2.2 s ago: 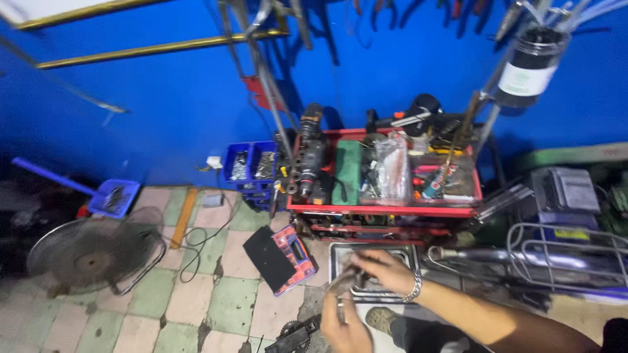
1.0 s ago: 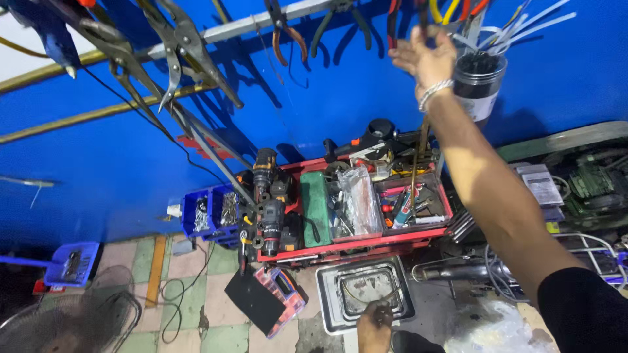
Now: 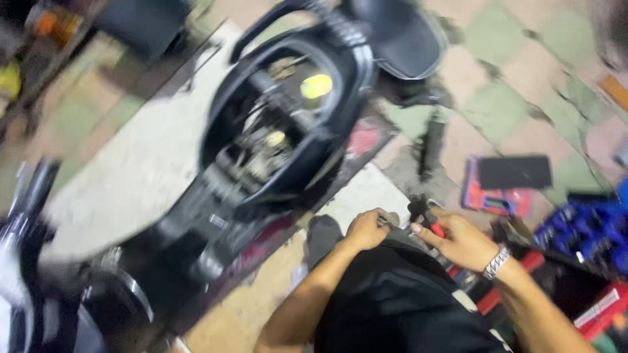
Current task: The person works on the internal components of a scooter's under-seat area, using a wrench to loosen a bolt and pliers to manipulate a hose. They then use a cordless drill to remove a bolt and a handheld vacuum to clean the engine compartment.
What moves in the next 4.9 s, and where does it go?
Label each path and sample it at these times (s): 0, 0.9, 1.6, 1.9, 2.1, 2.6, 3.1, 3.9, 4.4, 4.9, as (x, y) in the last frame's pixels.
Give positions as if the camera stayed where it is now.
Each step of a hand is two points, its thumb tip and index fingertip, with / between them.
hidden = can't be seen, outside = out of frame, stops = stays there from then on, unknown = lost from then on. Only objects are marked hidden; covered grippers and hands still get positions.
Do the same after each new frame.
red-handled pliers: (425, 218) (291, 144) (291, 147) (296, 149) (300, 152) (292, 148) (282, 160) (300, 144) (296, 147) (298, 150)
silver brake lever: hidden hidden hidden hidden hidden hidden hidden outside outside (3, 180)
left hand: (392, 231)/(388, 223) (278, 172)/(279, 168) (265, 164)/(259, 154) (263, 163)/(255, 152) (262, 163)/(254, 151) (261, 164)/(255, 152) (263, 163)/(256, 152) (160, 212)/(151, 201) (69, 224)/(36, 196) (72, 240)/(46, 200)
right hand: (415, 236)/(435, 248) (297, 150)/(301, 144) (294, 149)/(305, 152) (302, 150)/(309, 154) (305, 154)/(313, 158) (295, 151)/(306, 155) (284, 152)/(285, 165) (299, 151)/(299, 156) (295, 152)/(295, 157) (294, 157)/(295, 163)

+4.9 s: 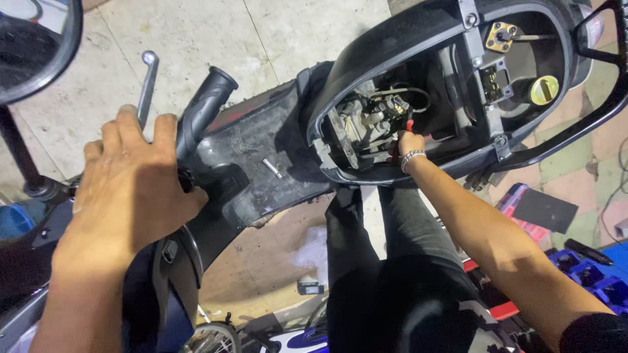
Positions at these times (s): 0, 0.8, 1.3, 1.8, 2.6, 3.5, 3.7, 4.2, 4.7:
red-handled pliers: (407, 126) (405, 124) (403, 125) (403, 124) (408, 133) (449, 152) (473, 137) (433, 143) (295, 176)
grey metal valve with hose: hidden hidden hidden hidden hidden (362, 156) (382, 171) hidden hidden
silver brake lever: (146, 93) (157, 94) (157, 94) (158, 91) (131, 107) stops
left hand: (196, 201)/(163, 126) (193, 194)/(157, 137) (192, 192)/(157, 134) (194, 191)/(157, 134) (281, 143)/(250, 102) (365, 163)/(354, 159) (383, 162)/(372, 163) (416, 150)/(418, 148) (316, 170)/(299, 174)
right hand: (399, 132)/(395, 138) (399, 130)/(395, 136) (398, 130)/(393, 137) (398, 131)/(394, 137) (411, 134)/(404, 142) (451, 164)/(437, 166) (473, 153)/(455, 151) (435, 175)/(424, 151) (362, 128)/(361, 117)

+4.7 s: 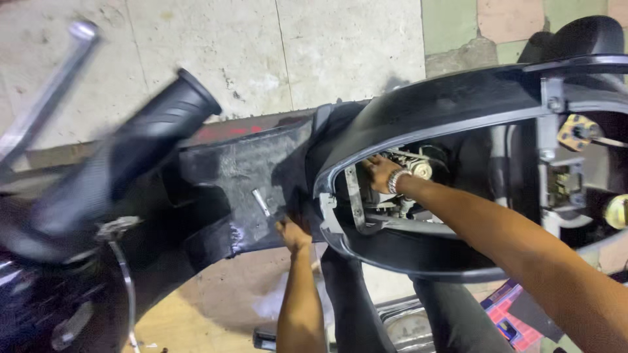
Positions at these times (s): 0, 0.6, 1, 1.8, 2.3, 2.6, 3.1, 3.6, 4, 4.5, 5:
red-handled pliers: (282, 218) (296, 214) stops
silver brake lever: (44, 93) (44, 93) (44, 93) (44, 93) (44, 93) (44, 93) (118, 109) (171, 120) (162, 119) (132, 125) (94, 150)
left hand: (306, 213)/(286, 213) (310, 240)/(297, 236) (311, 243)/(300, 240) (276, 241)/(268, 237) (96, 251)/(79, 240) (153, 245)/(142, 248) (129, 264)/(100, 154) (127, 291)/(138, 190) (134, 291)/(141, 178) (150, 290)/(137, 171) (384, 222)/(377, 209)
right hand: (370, 181)/(371, 168) (355, 162)/(360, 154) (353, 159)/(358, 150) (350, 153)/(355, 144) (346, 150)/(350, 141) (345, 153)/(348, 144) (349, 152)/(352, 143) (348, 150)/(350, 141) (348, 149)/(350, 140) (349, 153)/(351, 144) (448, 185)/(415, 183)

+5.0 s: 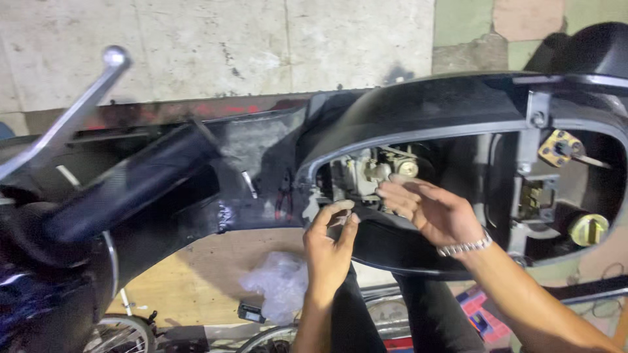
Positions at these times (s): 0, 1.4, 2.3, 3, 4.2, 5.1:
left hand: (354, 216)/(349, 203) (382, 219)/(372, 225) (384, 214)/(377, 205) (398, 199)/(408, 187) (353, 204)/(354, 202) (353, 205)/(355, 202)
right hand: (422, 186)/(393, 181) (417, 257)/(425, 226) (414, 247)/(424, 253) stops

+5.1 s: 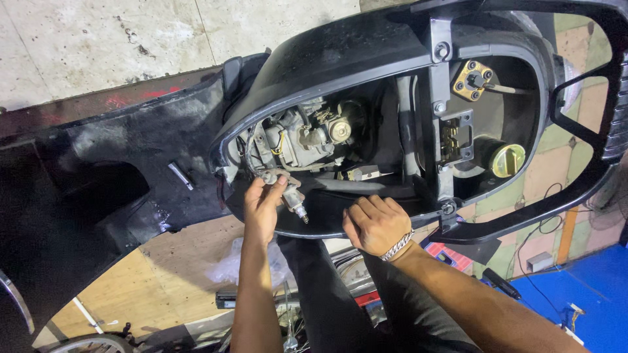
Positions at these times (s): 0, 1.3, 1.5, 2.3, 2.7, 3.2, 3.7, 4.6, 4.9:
grey metal valve with hose: (291, 196) (285, 203) (289, 212) hidden hidden hidden hidden hidden hidden
short black hose piece: hidden hidden hidden hidden (202, 198) hidden hidden (320, 271) (333, 272)
left hand: (282, 179)/(286, 176) (283, 183)/(289, 181) (291, 197)/(291, 197) (217, 180)/(206, 166) (213, 195)/(209, 187) (271, 255)/(282, 242) outside/(342, 312) (331, 265)/(326, 256) (343, 268)/(336, 258)
right hand: (346, 211)/(356, 216) (346, 210)/(356, 214) (348, 210)/(358, 213) (347, 211)/(357, 212) (348, 210)/(357, 211) (343, 222)/(350, 205) (392, 289)/(357, 245) (426, 267)/(412, 253) (426, 268)/(416, 255)

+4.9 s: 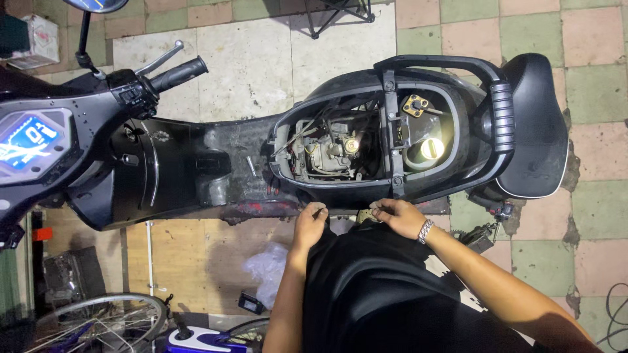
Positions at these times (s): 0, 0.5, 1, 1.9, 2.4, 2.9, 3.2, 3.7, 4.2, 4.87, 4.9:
short black hose piece: (318, 213) (312, 249) (301, 274) (379, 340) outside outside outside outside outside hidden hidden
left hand: (325, 209)/(323, 206) (317, 246)/(314, 241) (305, 269)/(302, 266) (375, 336)/(374, 333) outside outside outside outside outside outside outside
right hand: (375, 212)/(374, 210) (373, 225)/(370, 222) (324, 247)/(321, 243) (357, 329)/(357, 329) outside outside outside outside outside outside outside

